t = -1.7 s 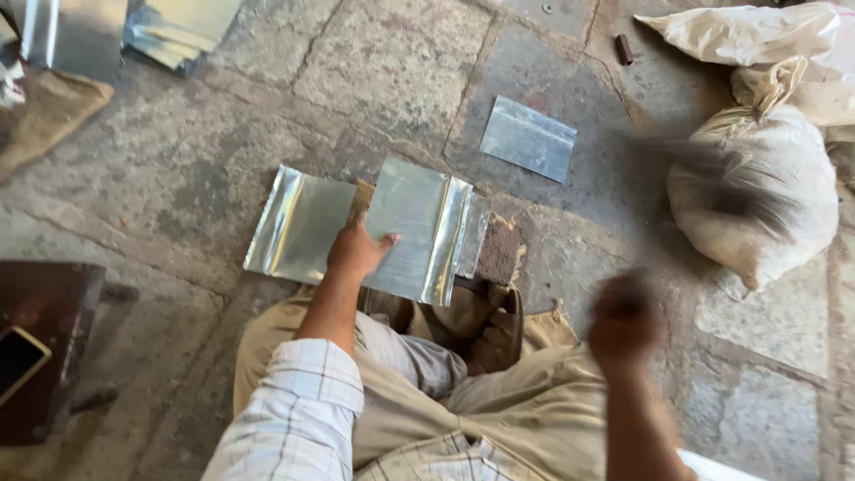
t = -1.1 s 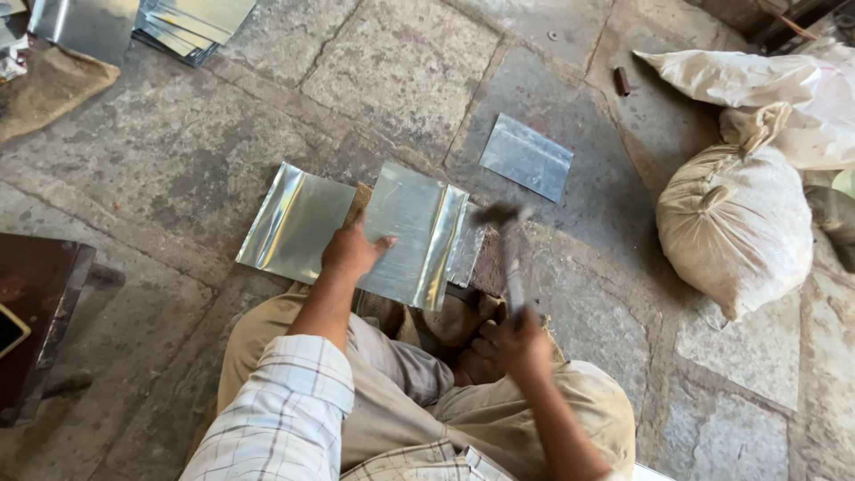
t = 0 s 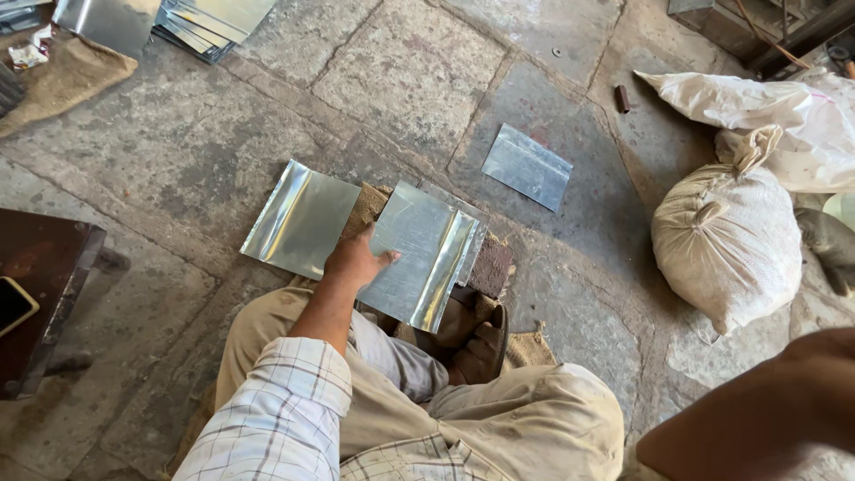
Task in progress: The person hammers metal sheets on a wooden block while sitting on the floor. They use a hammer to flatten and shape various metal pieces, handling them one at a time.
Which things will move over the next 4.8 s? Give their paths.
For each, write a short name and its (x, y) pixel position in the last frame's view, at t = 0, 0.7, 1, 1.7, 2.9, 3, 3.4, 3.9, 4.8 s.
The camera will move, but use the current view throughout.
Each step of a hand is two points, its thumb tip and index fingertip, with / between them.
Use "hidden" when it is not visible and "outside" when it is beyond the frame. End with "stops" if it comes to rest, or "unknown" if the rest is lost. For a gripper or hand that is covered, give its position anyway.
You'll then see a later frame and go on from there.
hammer with dark handle: (558, 244) (526, 261) (513, 268) (678, 341) (679, 235) (815, 317) (677, 360) (756, 243) (657, 207)
right hand: (809, 329)/(817, 337) (789, 317)/(791, 322) (495, 304)/(502, 300) (565, 280)/(578, 275) (594, 282)/(598, 284) (703, 296)/(709, 297) (569, 276)/(574, 268) (686, 238)/(687, 240) (549, 231)/(555, 238)

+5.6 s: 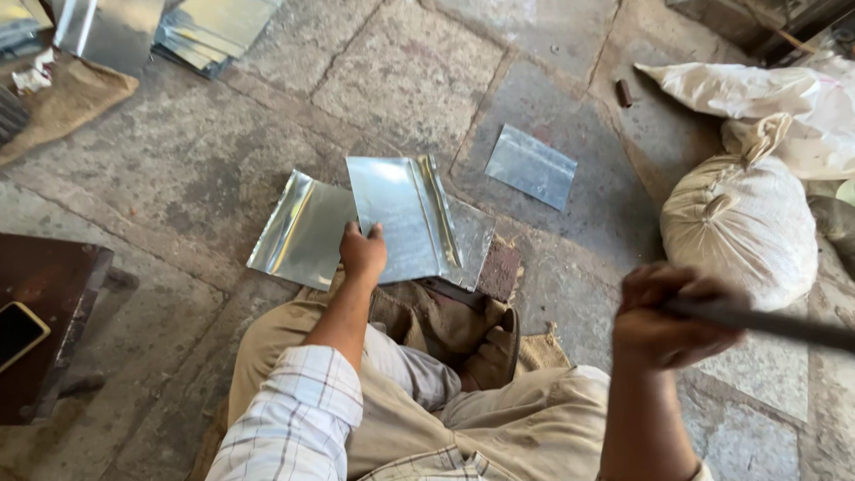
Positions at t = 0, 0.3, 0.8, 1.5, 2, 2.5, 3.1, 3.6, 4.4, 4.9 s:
shiny grooved metal sheet: (403, 218) (404, 213) (409, 212) (407, 204) (402, 199) (404, 203) (403, 202) (406, 201) stops
hammer with dark handle: (788, 326) (466, 287) (500, 295) (753, 293) (564, 244) (515, 289) (655, 327) (747, 284) (768, 329) (718, 177)
left hand: (383, 213)/(366, 216) (386, 213)/(360, 214) (385, 216)/(366, 215) (383, 207)/(368, 190) (378, 203)/(367, 186) (380, 205)/(369, 188) (380, 205)/(370, 190) stops
right hand: (705, 324)/(662, 297) (487, 321)/(489, 331) (528, 326)/(514, 335) (829, 371)/(787, 329) (563, 284)/(562, 292) (512, 311)/(507, 308) (566, 304)/(565, 287) (777, 305)/(730, 279) (736, 339)/(710, 323) (666, 266)/(656, 271)

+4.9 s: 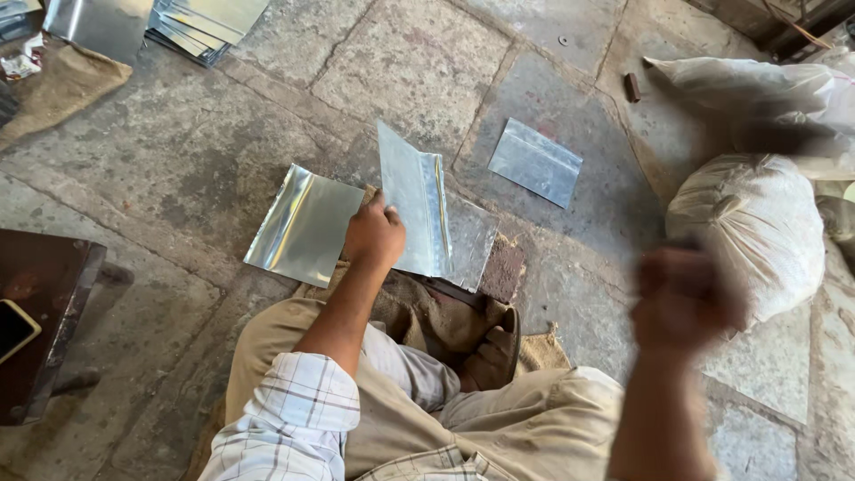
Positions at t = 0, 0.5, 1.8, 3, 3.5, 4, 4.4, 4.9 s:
shiny grooved metal sheet: (414, 203) (416, 204) (421, 211) (419, 213) (424, 219) (424, 218) (424, 220) (430, 224)
hammer with dark handle: (735, 187) (513, 249) (477, 279) (779, 358) (757, 176) (511, 247) (781, 338) (767, 196)
left hand: (390, 207)/(379, 187) (393, 210)/(384, 192) (392, 217)/(383, 196) (394, 219)/(384, 199) (398, 222)/(388, 199) (398, 223)/(390, 203) stops
right hand: (677, 276)/(666, 281) (517, 292)/(516, 297) (498, 307)/(504, 296) (657, 324)/(659, 312) (729, 262)/(689, 277) (511, 291)/(515, 296) (647, 318)/(649, 304) (688, 290)/(678, 283)

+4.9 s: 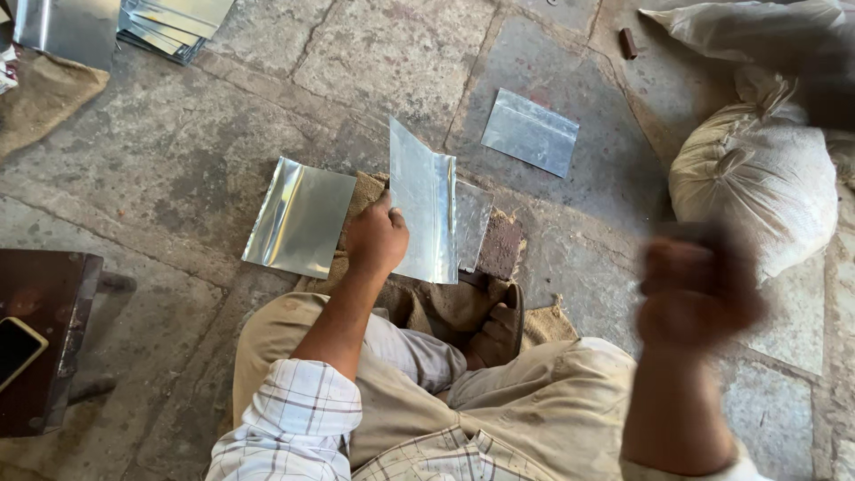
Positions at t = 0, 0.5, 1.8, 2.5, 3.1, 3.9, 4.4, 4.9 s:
shiny grooved metal sheet: (423, 206) (423, 206) (422, 214) (425, 216) (425, 219) (421, 230) stops
hammer with dark handle: (768, 154) (504, 232) (482, 245) (486, 242) (516, 237) (497, 238) (663, 309) (762, 171)
left hand: (394, 212)/(385, 192) (396, 211)/(388, 191) (394, 215)/(388, 196) (397, 217)/(392, 197) (396, 221)/(390, 200) (394, 228)/(388, 210) (395, 238)/(392, 220) (392, 238)/(386, 219)
right hand: (687, 258)/(676, 251) (515, 276)/(518, 272) (493, 280)/(508, 257) (497, 274)/(503, 258) (522, 265)/(529, 252) (504, 270)/(512, 255) (576, 277)/(584, 271) (675, 232)/(722, 209)

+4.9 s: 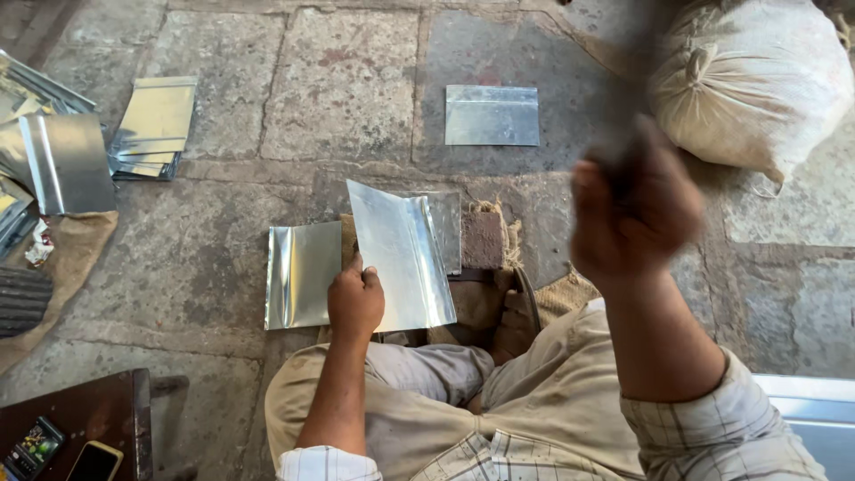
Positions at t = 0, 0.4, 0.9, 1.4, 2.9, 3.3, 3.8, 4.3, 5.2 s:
hammer with dark handle: (635, 94) (473, 222) (614, 247) (726, 119) (747, 186) (474, 172) (477, 214) (641, 119) (475, 204)
right hand: (583, 181)/(612, 145) (491, 259)/(495, 249) (523, 253)/(525, 228) (623, 179)/(656, 158) (611, 202)/(643, 184) (501, 218)/(502, 209) (496, 247)/(492, 229) (537, 194)/(546, 182) (492, 243)/(485, 224)

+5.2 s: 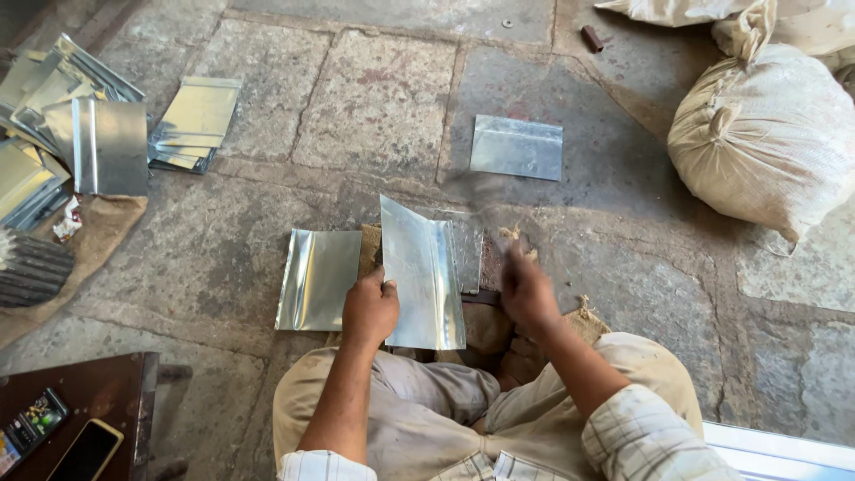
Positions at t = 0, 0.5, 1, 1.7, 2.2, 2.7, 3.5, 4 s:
shiny grooved metal sheet: (422, 277) (417, 278) (425, 211) (402, 265) (378, 249) (396, 234) stops
hammer with dark handle: (497, 230) (520, 287) (509, 293) (505, 293) (518, 293) (542, 259) (531, 216) (501, 288)
left hand: (392, 280)/(392, 269) (384, 281)/(381, 279) (378, 248)/(371, 243) (368, 273)/(367, 279) (356, 249)/(341, 264) (392, 237)/(357, 254) (396, 239)/(366, 252) (393, 240)/(366, 254)
right hand: (510, 269)/(505, 250) (518, 315)/(517, 312) (490, 311)/(497, 303) (494, 311)/(494, 304) (508, 294)/(501, 300) (551, 287)/(559, 263) (551, 265)/(558, 263) (519, 312)/(515, 295)

